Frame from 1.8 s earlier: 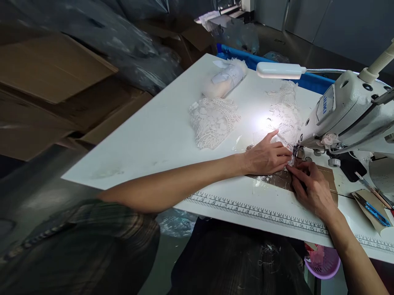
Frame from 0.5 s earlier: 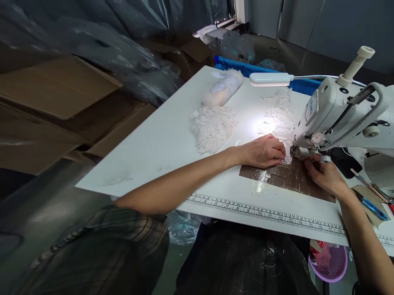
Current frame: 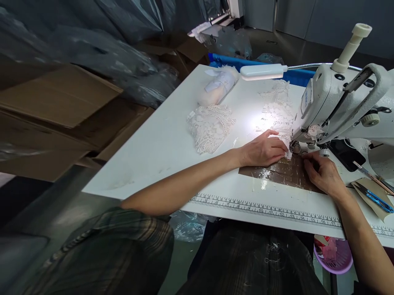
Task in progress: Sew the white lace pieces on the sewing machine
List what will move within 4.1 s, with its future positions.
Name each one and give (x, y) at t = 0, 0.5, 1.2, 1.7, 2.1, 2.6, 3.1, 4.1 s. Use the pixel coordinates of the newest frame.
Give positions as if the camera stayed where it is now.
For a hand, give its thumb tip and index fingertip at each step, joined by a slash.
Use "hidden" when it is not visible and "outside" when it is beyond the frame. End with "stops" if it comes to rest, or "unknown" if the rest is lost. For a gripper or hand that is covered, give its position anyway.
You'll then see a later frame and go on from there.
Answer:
blue thread snips: (375, 198) (375, 198) (377, 197) (352, 177) (301, 149) (292, 149) (290, 148) (331, 157)
white lace piece: (283, 139) (282, 139) (283, 138) (282, 131) (281, 129) (279, 128) (280, 127) (283, 134)
left hand: (284, 153)/(283, 158) (284, 157)/(286, 157) (287, 157)/(290, 155) (290, 150)/(291, 138) (288, 150)/(291, 137) (285, 147)/(289, 135) (285, 149)/(289, 135) (285, 150)/(286, 154)
right hand: (305, 161)/(300, 159) (315, 159)/(310, 158) (369, 192)/(361, 186) (344, 181)/(340, 178) (297, 152)/(300, 156) (291, 150)/(296, 153) (289, 149)/(293, 155) (296, 166)/(287, 159)

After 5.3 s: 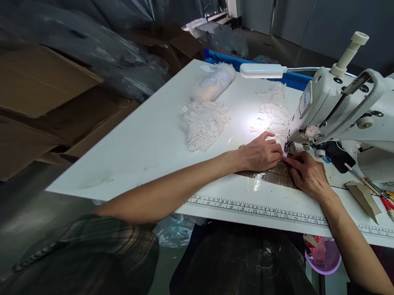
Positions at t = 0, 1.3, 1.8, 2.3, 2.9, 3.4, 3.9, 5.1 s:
white lace piece: (278, 137) (277, 132) (277, 124) (273, 143) (256, 147) (257, 147) (255, 148) (255, 143)
white lace piece: (272, 111) (272, 111) (272, 111) (265, 119) (252, 120) (258, 119) (258, 122) (261, 120)
left hand: (279, 156)/(278, 161) (277, 161)/(283, 153) (283, 147)/(286, 141) (266, 118)/(266, 119) (250, 129)/(241, 127) (266, 120)/(259, 102) (265, 121)/(260, 112) (258, 122)/(262, 112)
right hand: (292, 166)/(282, 159) (304, 148)/(297, 153) (309, 157)/(308, 156) (295, 169)/(287, 168) (267, 123)/(261, 121) (272, 128)/(271, 133) (270, 128)/(269, 133) (268, 132)/(268, 125)

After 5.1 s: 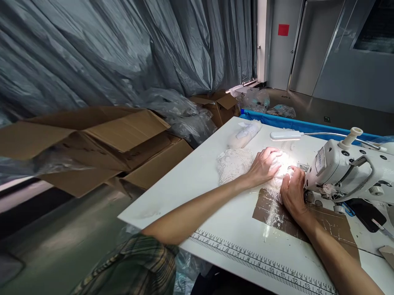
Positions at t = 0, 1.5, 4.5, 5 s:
white lace piece: (275, 184) (274, 182) (297, 176) (297, 176)
white lace piece: (281, 166) (279, 160) (297, 151) (297, 151)
white lace piece: hidden hidden (237, 168) (267, 195)
left hand: (278, 166)/(282, 157) (281, 154)/(282, 149) (236, 179)/(234, 176) (270, 197)/(272, 200)
right hand: (288, 176)/(287, 169) (288, 163)/(288, 169) unknown

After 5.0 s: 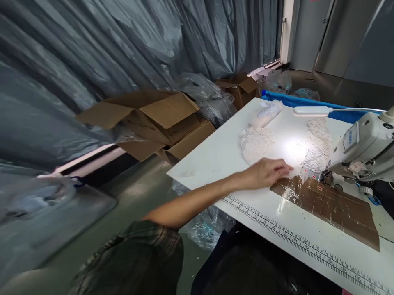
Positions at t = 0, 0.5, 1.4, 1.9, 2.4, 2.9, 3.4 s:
white lace piece: (284, 171) (298, 187) (305, 196) (303, 191) (307, 191) (303, 185) (306, 186)
left hand: (288, 173)/(289, 177) (317, 219)/(313, 217) (321, 211)/(332, 201) (309, 179)/(306, 179) (311, 198)/(317, 188) (316, 193)/(320, 192) (316, 191)/(309, 192)

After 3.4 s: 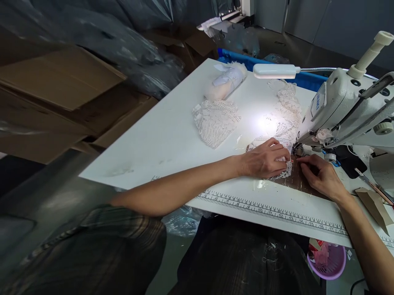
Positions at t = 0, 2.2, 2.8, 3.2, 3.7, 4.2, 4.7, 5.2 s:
white lace piece: (278, 161) (281, 158) (281, 156) (281, 156) (281, 154) (281, 148) (282, 140) (283, 138)
left hand: (288, 166)/(281, 167) (286, 158)/(290, 158) (286, 158)/(291, 157) (286, 158)/(291, 157) (286, 158)/(292, 155) (288, 155)/(291, 151) (291, 151)/(288, 147) (288, 155)/(291, 156)
right hand: (302, 164)/(295, 161) (297, 174)/(286, 164) (297, 172)/(286, 163) (298, 169)/(287, 163) (296, 171)/(286, 162) (295, 168)/(288, 157) (308, 163)/(302, 156) (308, 165)/(302, 157)

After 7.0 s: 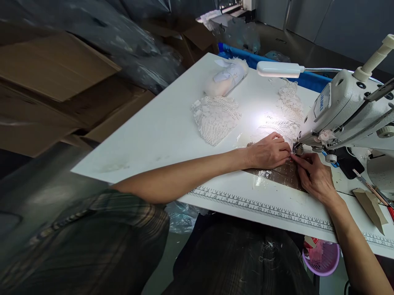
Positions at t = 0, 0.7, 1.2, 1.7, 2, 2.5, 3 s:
left hand: (288, 155)/(284, 159) (288, 158)/(287, 158) (289, 158)/(287, 158) (288, 158)/(286, 159) (286, 159)/(286, 159) (286, 161)/(289, 153) (286, 160)/(291, 151)
right hand: (300, 164)/(289, 155) (310, 163)/(302, 162) (305, 164)/(297, 154) (297, 165)/(290, 155) (296, 167)/(291, 156) (301, 160)/(295, 160) (313, 155)/(310, 156)

